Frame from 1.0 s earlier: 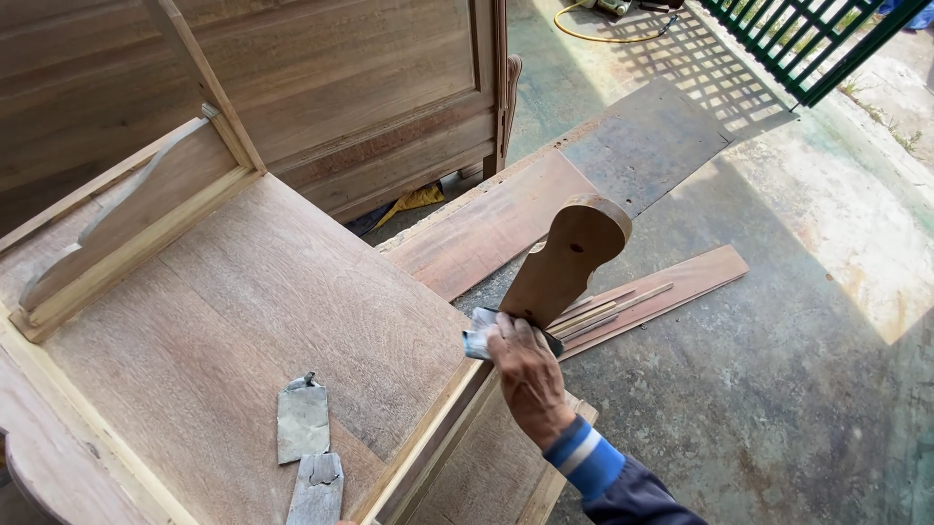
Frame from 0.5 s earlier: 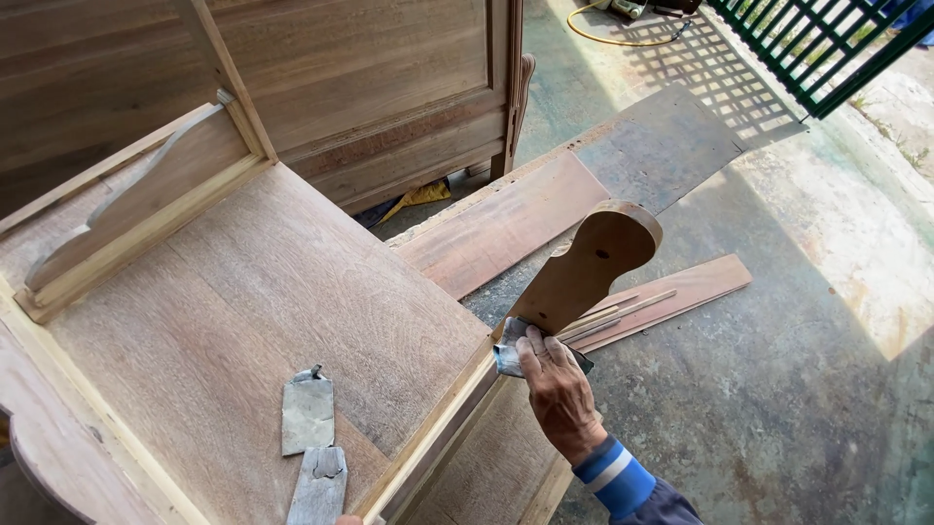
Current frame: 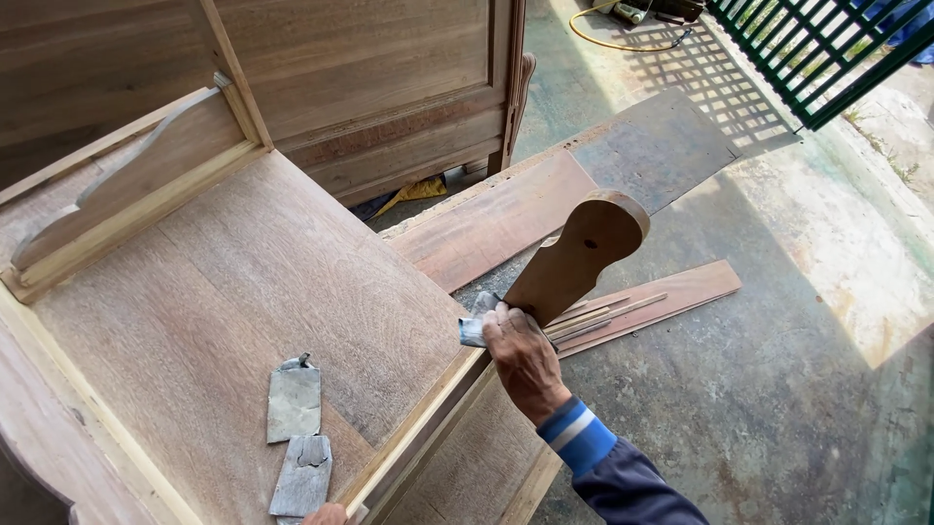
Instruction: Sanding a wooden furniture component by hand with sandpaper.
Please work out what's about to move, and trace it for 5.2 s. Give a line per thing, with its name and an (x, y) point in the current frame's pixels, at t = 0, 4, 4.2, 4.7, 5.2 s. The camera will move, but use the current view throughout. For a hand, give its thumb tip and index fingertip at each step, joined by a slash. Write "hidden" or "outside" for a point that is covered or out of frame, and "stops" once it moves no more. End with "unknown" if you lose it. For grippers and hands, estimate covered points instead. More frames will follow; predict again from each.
folded gray sandpaper piece: (480, 321) (516, 347) (502, 366) (466, 394) (495, 363)
left hand: (369, 519)/(344, 522) (348, 520)/(328, 512) (356, 520)/(334, 511) (355, 517)/(337, 516) (364, 510)/(338, 514)
right hand: (504, 333)/(497, 314) (507, 356)/(510, 347) (503, 368)/(509, 353) (469, 395)/(473, 383) (484, 382)/(483, 372)

